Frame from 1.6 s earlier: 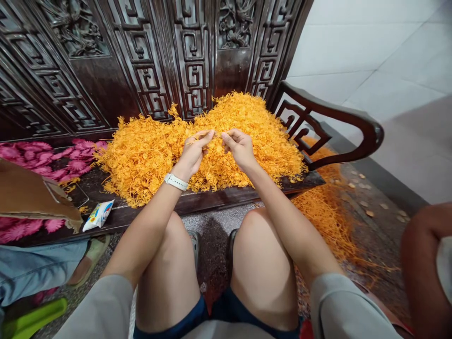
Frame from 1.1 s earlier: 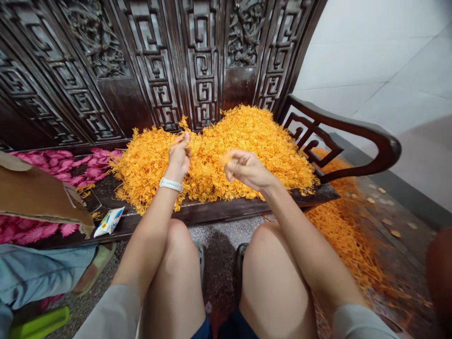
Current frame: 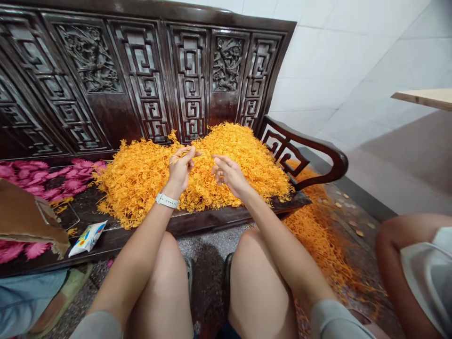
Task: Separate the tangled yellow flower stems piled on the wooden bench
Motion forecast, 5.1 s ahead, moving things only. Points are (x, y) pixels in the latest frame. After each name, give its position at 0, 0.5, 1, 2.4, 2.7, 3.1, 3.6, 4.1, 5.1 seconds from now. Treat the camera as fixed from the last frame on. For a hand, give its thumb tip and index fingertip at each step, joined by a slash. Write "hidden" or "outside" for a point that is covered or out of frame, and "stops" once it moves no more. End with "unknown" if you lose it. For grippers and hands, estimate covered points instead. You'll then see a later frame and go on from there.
yellow flower sprig: (194, 157) (178, 161) (198, 157) (211, 164) (212, 162) (194, 152) (201, 156) (203, 160) (213, 171)
left hand: (197, 147)/(192, 150) (186, 150)/(180, 152) (209, 153)/(205, 153) (219, 164)/(209, 140) (218, 166)/(209, 138) (198, 146)/(184, 127) (209, 153)/(191, 134) (212, 156)/(204, 144) (229, 165)/(224, 161)
right hand: (214, 158)/(214, 157) (217, 237)/(207, 233) (222, 164)/(233, 147) (219, 166)/(216, 164) (218, 166)/(219, 162) (217, 168)/(221, 174) (221, 162)/(225, 161) (223, 160)/(222, 164) (226, 157)/(220, 169)

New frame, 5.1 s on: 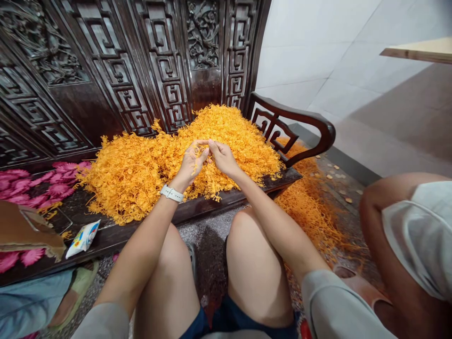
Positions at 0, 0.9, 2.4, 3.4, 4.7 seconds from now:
yellow flower sprig: (198, 155) (203, 157) (191, 175) (203, 171) (200, 168)
left hand: (214, 147)/(209, 144) (207, 144)/(203, 146) (196, 142)/(193, 139) (199, 139)/(197, 137) (199, 139)/(194, 137)
right hand: (209, 138)/(206, 153) (207, 131)/(208, 154) (217, 132)/(223, 157) (210, 137)/(216, 152) (211, 138)/(214, 152)

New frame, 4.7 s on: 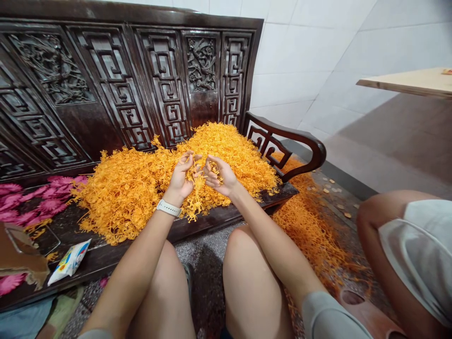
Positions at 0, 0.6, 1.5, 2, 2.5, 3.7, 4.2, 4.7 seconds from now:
yellow flower sprig: (196, 185) (191, 173) (193, 164) (194, 161) (197, 159) (196, 166) (206, 174) (195, 164)
left hand: (196, 156)/(191, 154) (188, 152)/(181, 153) (193, 152)/(190, 156) (196, 153)/(192, 156) (205, 155)/(201, 158) (204, 158)/(199, 161) (202, 164)/(195, 161) (191, 151)/(195, 154)
right hand: (207, 156)/(210, 169) (207, 129)/(208, 140) (208, 145)/(207, 147) (217, 133)/(204, 147) (198, 142)/(204, 154) (207, 136)/(203, 150) (210, 134)/(206, 149) (210, 135)/(207, 146)

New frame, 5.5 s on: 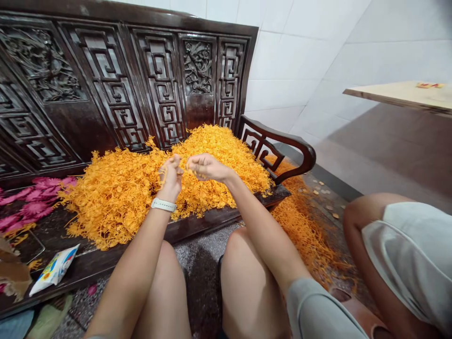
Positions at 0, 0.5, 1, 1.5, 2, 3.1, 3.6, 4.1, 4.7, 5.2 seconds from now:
yellow flower sprig: (180, 169) (164, 161) (165, 154) (182, 147) (185, 149) (184, 162) (178, 160) (181, 166) (176, 158) (171, 146)
left hand: (179, 150)/(177, 160) (159, 150)/(162, 150) (163, 150)/(163, 148) (185, 151)/(170, 144) (184, 150)/(194, 159) (186, 155)/(182, 157) (187, 156)/(187, 158) (185, 157)/(182, 154) (171, 151)/(182, 145) (182, 152)/(186, 147)
right hand: (184, 168)/(188, 173) (203, 148)/(206, 146) (183, 167)/(186, 169) (195, 148)/(195, 153) (196, 152)/(200, 153) (192, 156)/(197, 156) (193, 161)/(196, 160) (199, 145)/(204, 150) (202, 149)/(201, 150) (188, 161)/(186, 150)

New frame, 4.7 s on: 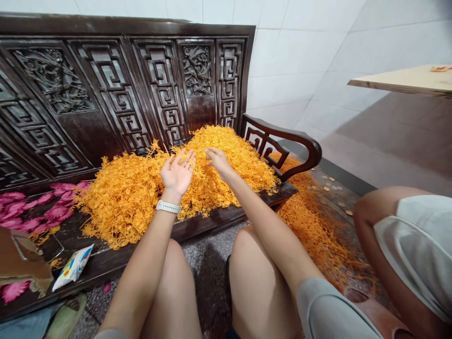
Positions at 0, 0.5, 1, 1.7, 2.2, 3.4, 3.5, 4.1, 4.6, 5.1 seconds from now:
yellow flower sprig: (179, 160) (174, 149) (195, 166) (182, 161) (177, 165) (175, 161) (176, 160) (188, 163) (192, 164) (193, 163)
left hand: (175, 153)/(185, 147) (185, 154)/(189, 149) (199, 159)/(197, 164) (193, 166)/(184, 161) (188, 162)/(181, 159) (191, 160)/(176, 160) (191, 159)/(177, 160) (202, 164)/(196, 161) (199, 163)/(194, 163) (194, 158)/(191, 163)
right hand: (204, 150)/(204, 151) (191, 162)/(189, 152) (194, 161)/(201, 162) (189, 157)/(197, 164) (208, 137)/(214, 148) (189, 157)/(194, 162) (188, 159)/(195, 164) (192, 154)/(198, 160) stops

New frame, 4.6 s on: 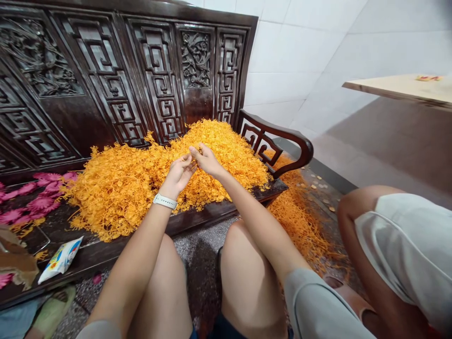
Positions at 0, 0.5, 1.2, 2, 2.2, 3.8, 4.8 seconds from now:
yellow flower sprig: (189, 157) (190, 156) (185, 149) (197, 162) (206, 157) hidden hidden
tangled bunch of yellow flower stems: hidden hidden hidden hidden hidden (150, 168) (153, 119)
left hand: (196, 156)/(191, 156) (191, 152)/(187, 156) (182, 142)/(184, 152) (212, 173)/(203, 177) (207, 172)/(205, 165) unknown
right hand: (187, 147)/(196, 153) (186, 144)/(193, 155) (200, 141)/(204, 145) (190, 150)/(193, 153) (200, 139)/(202, 144) (150, 166)/(147, 160) (153, 104)/(163, 99)

